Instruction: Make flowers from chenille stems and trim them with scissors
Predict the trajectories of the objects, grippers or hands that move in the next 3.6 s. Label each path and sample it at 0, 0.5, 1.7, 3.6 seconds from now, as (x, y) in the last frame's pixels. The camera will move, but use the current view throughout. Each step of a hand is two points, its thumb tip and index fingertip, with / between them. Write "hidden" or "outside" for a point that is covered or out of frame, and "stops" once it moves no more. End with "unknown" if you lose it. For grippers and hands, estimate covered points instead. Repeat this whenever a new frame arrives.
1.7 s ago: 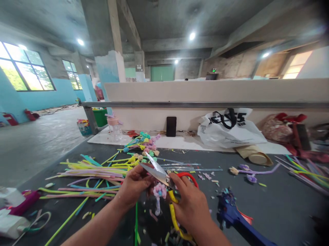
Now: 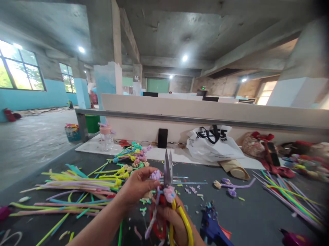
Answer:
scissors with red and yellow handles: (170, 193) (161, 199) (167, 191) hidden
pink and lilac chenille flower sprig: (159, 189) (135, 182) (134, 185) (143, 156)
left hand: (162, 182)/(161, 175) (138, 183)/(138, 177) (134, 176)/(138, 174) (136, 164)/(138, 158)
right hand: (160, 204)/(157, 199) (158, 202)/(157, 187) (157, 195)/(159, 185) unknown

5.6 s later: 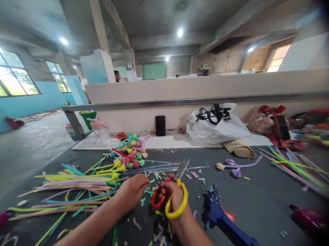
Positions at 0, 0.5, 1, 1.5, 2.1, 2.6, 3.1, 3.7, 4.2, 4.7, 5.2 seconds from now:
bunch of clear glue sticks: (166, 167) (166, 167) (176, 163) (168, 142) (152, 117) (149, 122) (146, 127) (146, 131) (141, 136) (142, 138) (146, 141)
left hand: (146, 185)/(151, 186) (143, 190)/(150, 190) (159, 171)/(164, 163) (163, 149)/(162, 150) (155, 124)/(156, 121) (153, 127)/(153, 123) (150, 129)/(149, 125) (151, 135)/(150, 131) (147, 136)/(145, 136) (153, 138)/(150, 137) (156, 143)/(157, 143)
right hand: (166, 182)/(170, 175) (167, 180)/(172, 178) (168, 184)/(170, 184) (168, 182)/(169, 182) (167, 185)/(169, 180) (166, 185)/(167, 180) unknown

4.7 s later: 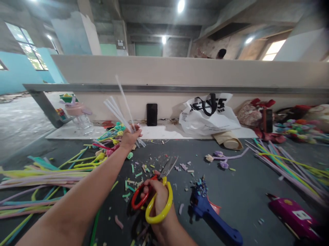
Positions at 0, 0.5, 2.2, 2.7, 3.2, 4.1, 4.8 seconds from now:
scissors with red and yellow handles: (160, 182) (161, 183) (156, 181) (156, 179) (156, 180) (154, 180) (153, 181)
bunch of clear glue sticks: (129, 127) (134, 131) (167, 146) stops
left hand: (142, 128)/(139, 126) (146, 133)/(147, 133) (99, 192)/(102, 193) (106, 143)/(106, 143) unknown
right hand: (152, 176)/(153, 174) (152, 180)/(155, 172) (144, 181)/(147, 179) (145, 179)/(149, 175) (144, 180)/(147, 175) (142, 181)/(144, 178) (143, 182)/(146, 171)

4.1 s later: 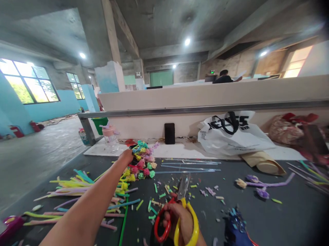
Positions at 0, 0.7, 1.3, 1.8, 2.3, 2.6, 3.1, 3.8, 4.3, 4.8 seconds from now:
scissors with red and yellow handles: (179, 204) (178, 204) (177, 204) (177, 204) (176, 203) (177, 203) (177, 203) (176, 203) (180, 203) (191, 205)
red-stemmed pink chenille flower sprig: (140, 168) (140, 168) (140, 168) (134, 153) (136, 162) stops
mint green chenille flower sprig: (148, 172) (148, 172) (148, 172) (148, 172) (148, 172) (148, 172) (148, 172) (147, 172) (169, 177) (177, 192)
right hand: (167, 204)/(168, 200) (168, 204)/(169, 193) (166, 202)/(167, 197) (167, 204)/(168, 193) (166, 204)/(167, 193) (167, 205)/(168, 193) (166, 205)/(167, 195) (165, 203)/(167, 202) (169, 203)/(172, 195) (179, 202)/(178, 200)

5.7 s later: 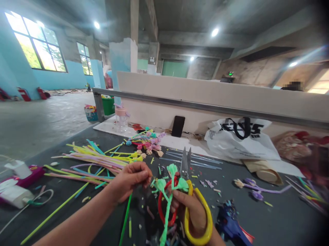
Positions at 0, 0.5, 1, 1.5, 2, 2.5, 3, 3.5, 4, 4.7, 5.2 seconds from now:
scissors with red and yellow handles: (184, 185) (190, 185) (190, 184) (194, 186) (195, 185) (193, 184) (187, 182) (186, 184) (188, 182) (180, 186) (175, 187)
mint green chenille flower sprig: (171, 187) (176, 186) (162, 182) (163, 186) (155, 172) (151, 169) (148, 169) (134, 169) (129, 166) (134, 169) (139, 167)
left hand: (149, 173)/(149, 179) (161, 194)/(165, 194) (164, 193)/(167, 190) (158, 197)/(160, 197) (147, 173)/(148, 168) (146, 171)/(146, 165) (147, 174)/(148, 175) (141, 168)/(145, 172) (141, 165)/(143, 176) (143, 170)/(144, 179) (145, 172)/(147, 182)
right hand: (174, 191)/(176, 201) (179, 187)/(180, 193) (181, 187)/(179, 173) (186, 187)/(184, 172) (191, 182)/(190, 171) (186, 182)/(186, 175) (182, 182)/(180, 175) (181, 183)/(179, 175) (184, 184)/(183, 176) (172, 189)/(171, 180) (166, 196)/(166, 177)

